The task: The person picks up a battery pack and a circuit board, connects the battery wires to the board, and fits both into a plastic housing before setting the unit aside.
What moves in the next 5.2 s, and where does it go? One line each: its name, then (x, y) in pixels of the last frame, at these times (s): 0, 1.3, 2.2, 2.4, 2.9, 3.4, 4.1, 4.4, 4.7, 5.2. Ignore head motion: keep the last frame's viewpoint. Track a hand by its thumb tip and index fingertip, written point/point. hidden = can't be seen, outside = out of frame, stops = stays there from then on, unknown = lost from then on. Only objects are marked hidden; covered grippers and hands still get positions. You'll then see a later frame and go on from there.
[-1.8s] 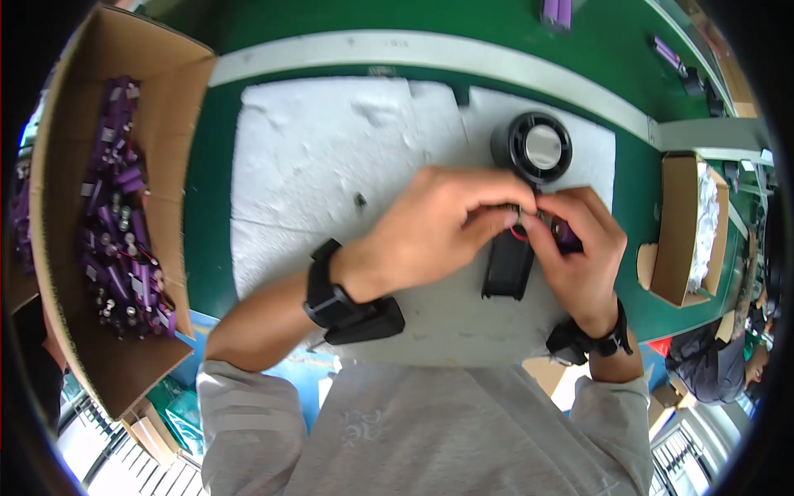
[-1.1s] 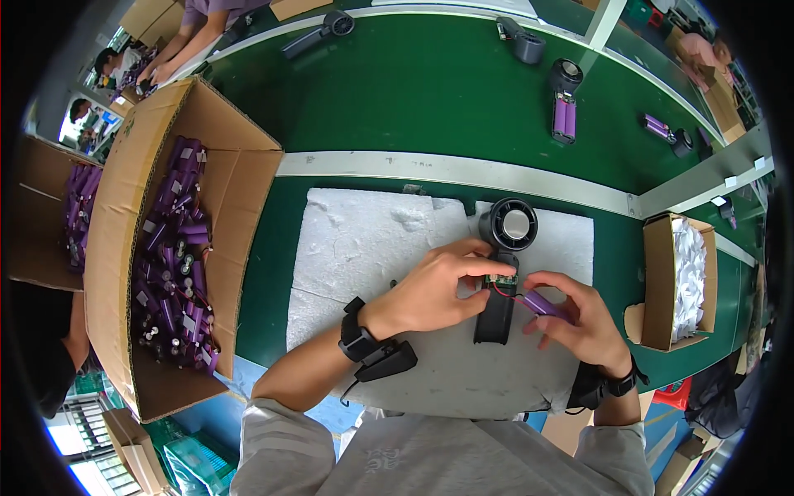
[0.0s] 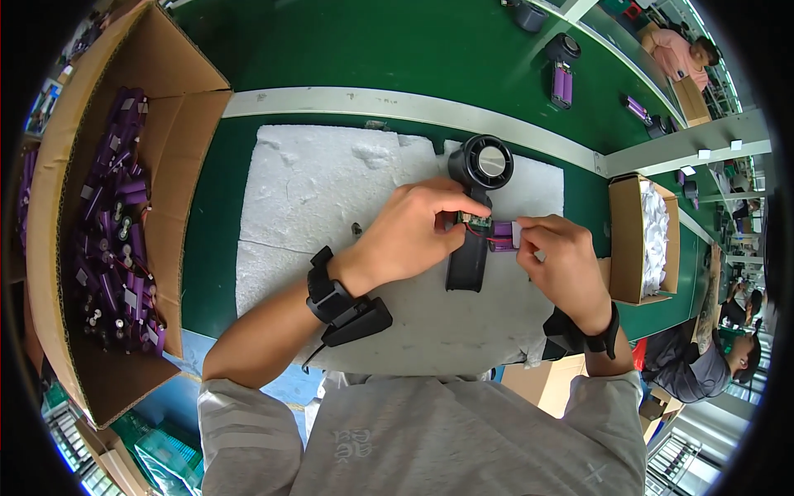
black handheld fan housing: (475, 208) (477, 187) (448, 192) (446, 197) (448, 191) (450, 183) (457, 172) (457, 174) stops
purple battery pack: (511, 236) (510, 230) (510, 230) (510, 230) (510, 230) (505, 256) (515, 251) (487, 260) (466, 250) (466, 247)
small green circuit board: (474, 219) (477, 203) (452, 216) (450, 212) (448, 202) (451, 194) (464, 188) hidden hidden hidden
black handheld fan housing: (526, 15) (526, 15) (565, 47) (560, 89) (584, 215) (591, 214) stops
left hand: (455, 229)/(485, 213) (459, 210)/(484, 194) (432, 229)/(460, 210) (433, 222)/(456, 205) (439, 212)/(460, 195) (435, 203)/(459, 185) (448, 199)/(468, 175) (450, 202)/(467, 179) (446, 203)/(467, 182) (443, 198)/(471, 183)
right hand: (523, 246)/(524, 237) (653, 192)/(659, 181) (543, 43)/(556, 39) (544, 88)/(556, 79) (586, 240)/(595, 209) (488, 252)/(476, 200) (515, 278)/(488, 186) (488, 286)/(473, 203) (466, 270)/(460, 206) (466, 268)/(462, 210)

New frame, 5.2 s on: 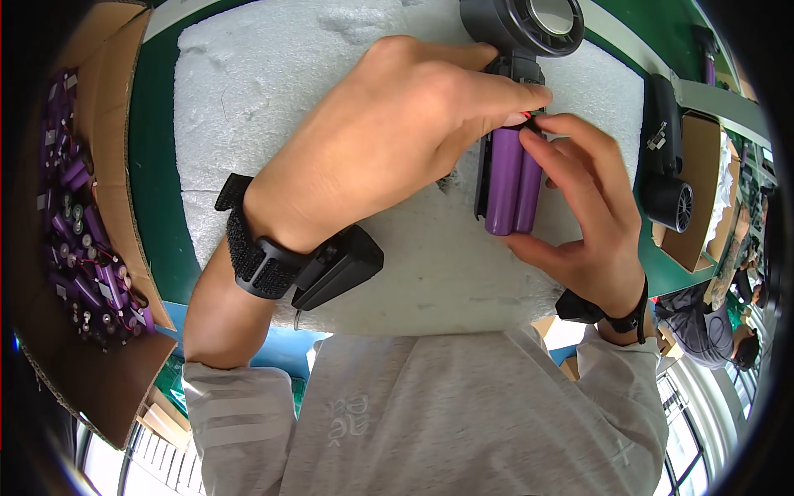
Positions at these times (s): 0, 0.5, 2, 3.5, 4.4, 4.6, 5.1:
black handheld fan housing: (519, 81) (521, 75) (522, 72) (551, 5) hidden hidden hidden
purple battery pack: (512, 181) (520, 176) (507, 159) (537, 57) (697, 56) (713, 61) (713, 61)
small green circuit board: hidden hidden (501, 107) outside hidden hidden hidden
left hand: (491, 112)/(548, 94) (483, 108)/(546, 95) (501, 150)/(529, 92) (509, 148)/(537, 42) (439, 143)/(447, 98) (458, 131)/(469, 92) (465, 100)/(478, 68)
right hand: (516, 223)/(525, 139) (518, 225)/(537, 184) (495, 210)/(531, 174) (538, 103)/(580, 11) unknown

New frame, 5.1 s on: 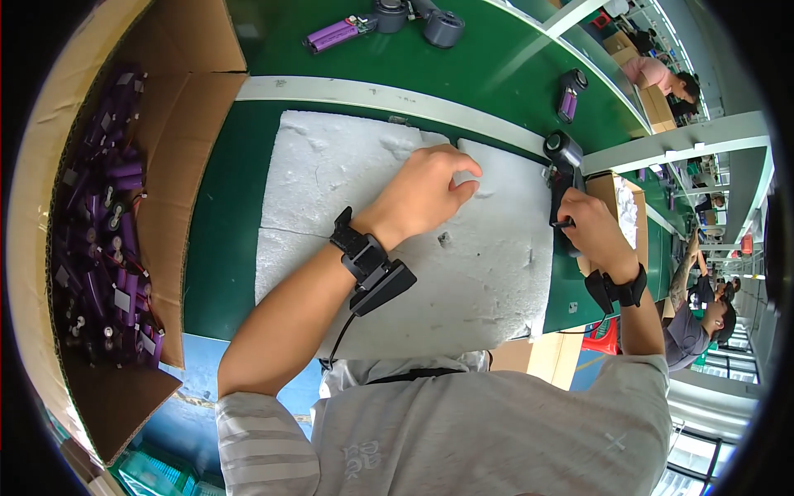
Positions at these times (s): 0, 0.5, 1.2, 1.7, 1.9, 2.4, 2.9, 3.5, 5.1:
black handheld fan housing: (564, 174) (577, 187) stops
black handheld fan housing: (437, 21) (437, 21) (659, 100) (540, 265) (548, 248) (594, 233) (536, 197) (515, 185) (505, 195)
purple battery pack: hidden hidden hidden hidden hidden (592, 250) (554, 206) (530, 221) (541, 215)
small green circuit board: (489, 257) (489, 257) (489, 257) (489, 257) (489, 257) (489, 257) (483, 215) (477, 214) (473, 213)
left hand: (471, 187)/(475, 174) (469, 188)/(472, 179) (461, 173)/(465, 160) (155, 102)/(145, 97) (146, 112)/(140, 102) (592, 220)/(592, 205) (521, 234)/(518, 205) (500, 216)/(504, 201) (492, 221)/(499, 209)
right hand: (570, 228)/(564, 218) (502, 80)/(508, 44) (641, 78)/(650, 60) (518, 249)/(536, 194) (530, 235)/(544, 185) (559, 223)/(600, 199) (535, 207)/(549, 200) (508, 213)/(523, 202) (517, 217)/(521, 199)

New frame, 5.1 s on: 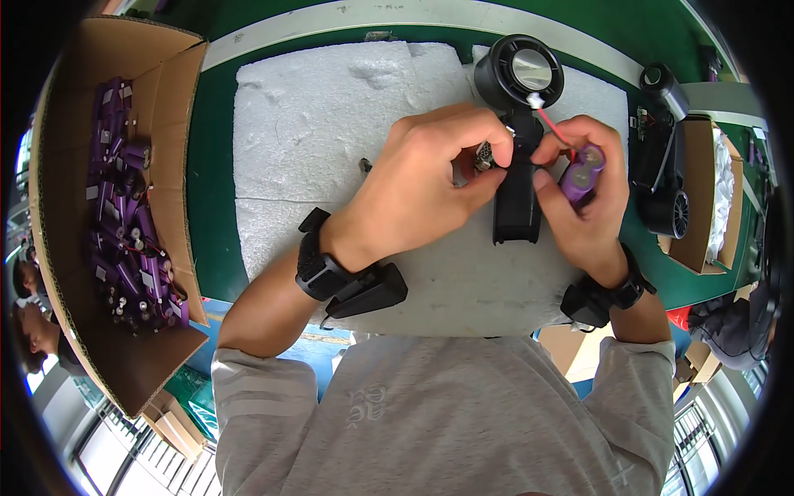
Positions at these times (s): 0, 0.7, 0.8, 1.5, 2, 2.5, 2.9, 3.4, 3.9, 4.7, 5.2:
purple battery pack: (581, 175) (575, 203) (571, 202) (561, 198) (556, 202) (560, 198) (560, 197) (556, 201) (550, 190) (555, 183) (561, 178)
small green circuit board: (484, 156) (502, 155) (504, 145) (488, 149) (477, 152) (492, 144) (492, 148) (503, 139) (509, 160) stops
left hand: (494, 178)/(499, 161) (509, 173)/(498, 166) (511, 169)/(496, 169) (517, 159)/(478, 174) (474, 190)/(489, 163) (472, 182)/(494, 144) (475, 185)/(495, 147) (476, 168)/(511, 132) (474, 171)/(518, 137) (484, 176)/(503, 156) (484, 181)/(511, 145)
right hand: (538, 172)/(544, 143) (527, 174)/(535, 165) (526, 171)/(535, 165) (519, 165)/(524, 158) (508, 180)/(512, 178) (512, 180)/(519, 182) (516, 178)/(525, 183) (512, 179)/(518, 181) (515, 169)/(535, 141) (512, 169)/(528, 138) (512, 169)/(528, 146)

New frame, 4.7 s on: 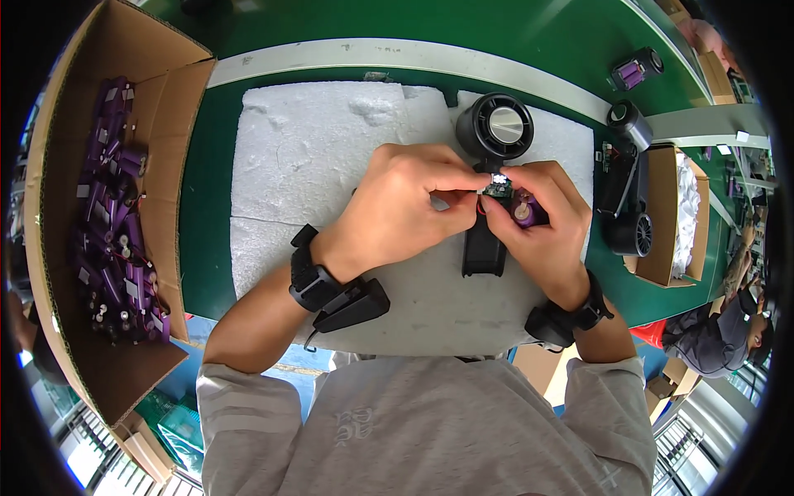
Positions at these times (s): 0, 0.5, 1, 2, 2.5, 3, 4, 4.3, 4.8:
black handheld fan housing: (490, 177) (490, 177) (489, 176) (486, 179) (508, 166) (498, 167) (486, 157) (484, 173) (479, 184)
purple battery pack: (528, 210) (534, 205) (539, 206) (536, 208) (538, 198) (534, 225) stops
small green circuit board: (495, 186) (491, 187) (492, 182) (485, 186) (513, 179) (505, 182) (494, 174) (483, 188) (478, 198)
black handheld fan housing: hidden hidden hidden hidden hidden outside (599, 7) (575, 46) (594, 163)
left hand: (468, 202)/(485, 183) (467, 207)/(492, 174) (466, 207)/(494, 167) (462, 204)/(475, 170) (490, 185)/(517, 171) (473, 187)/(504, 170) (466, 188)/(500, 166) (463, 202)/(493, 180) (458, 210)/(487, 187)
right hand: (491, 197)/(506, 168) (492, 196)/(506, 176) (498, 193)/(508, 176) (494, 192)/(502, 175) (514, 182)/(530, 167) (597, 89)/(594, 38) (589, 1)/outside (561, 58)/(574, 31) (585, 206)/(598, 164)

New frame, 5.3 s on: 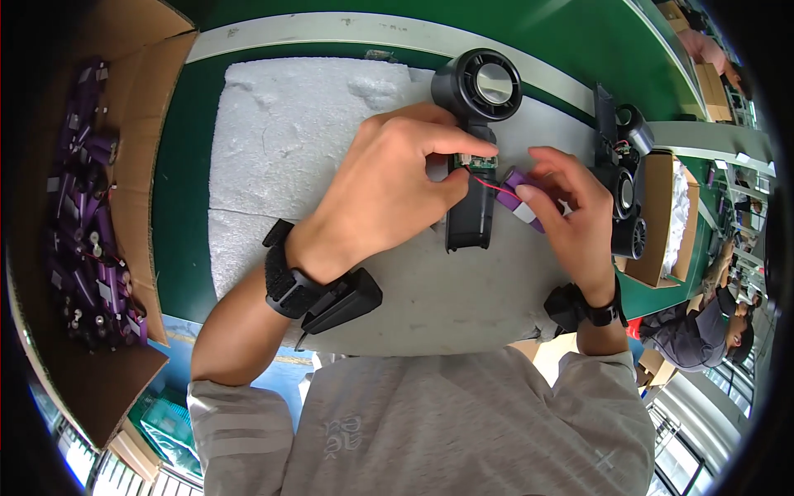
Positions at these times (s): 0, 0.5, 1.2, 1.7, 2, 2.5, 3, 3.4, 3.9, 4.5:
black handheld fan housing: (475, 144) (492, 129) (494, 124) (495, 124) (495, 128) (491, 129) (476, 136) (475, 143) (486, 138) (486, 137)
purple battery pack: (526, 201) (532, 177) (539, 170) (541, 167) (543, 169) (543, 168) (529, 180) (529, 180) (529, 221) (543, 235)
small green circuit board: (478, 160) (494, 150) (494, 146) (494, 145) (495, 146) (490, 149) (479, 156) (477, 162) (487, 160) (496, 157)
left hand: (453, 173)/(489, 146) (462, 164)/(501, 139) (463, 159)/(504, 134) (462, 161)/(505, 135) (465, 164)/(504, 135) (463, 163)/(500, 137) (457, 169)/(493, 142) (456, 175)/(491, 148) (466, 171)/(499, 144) (478, 175)/(499, 142)
right hand: (522, 200)/(529, 161) (545, 193)/(551, 182) (548, 190)/(554, 178) (549, 190)/(554, 182) (552, 193)/(558, 186) (547, 192)/(556, 184) (598, 180)/(603, 178) (601, 184)/(623, 155) (521, 236)/(520, 176) (544, 302)/(512, 182)

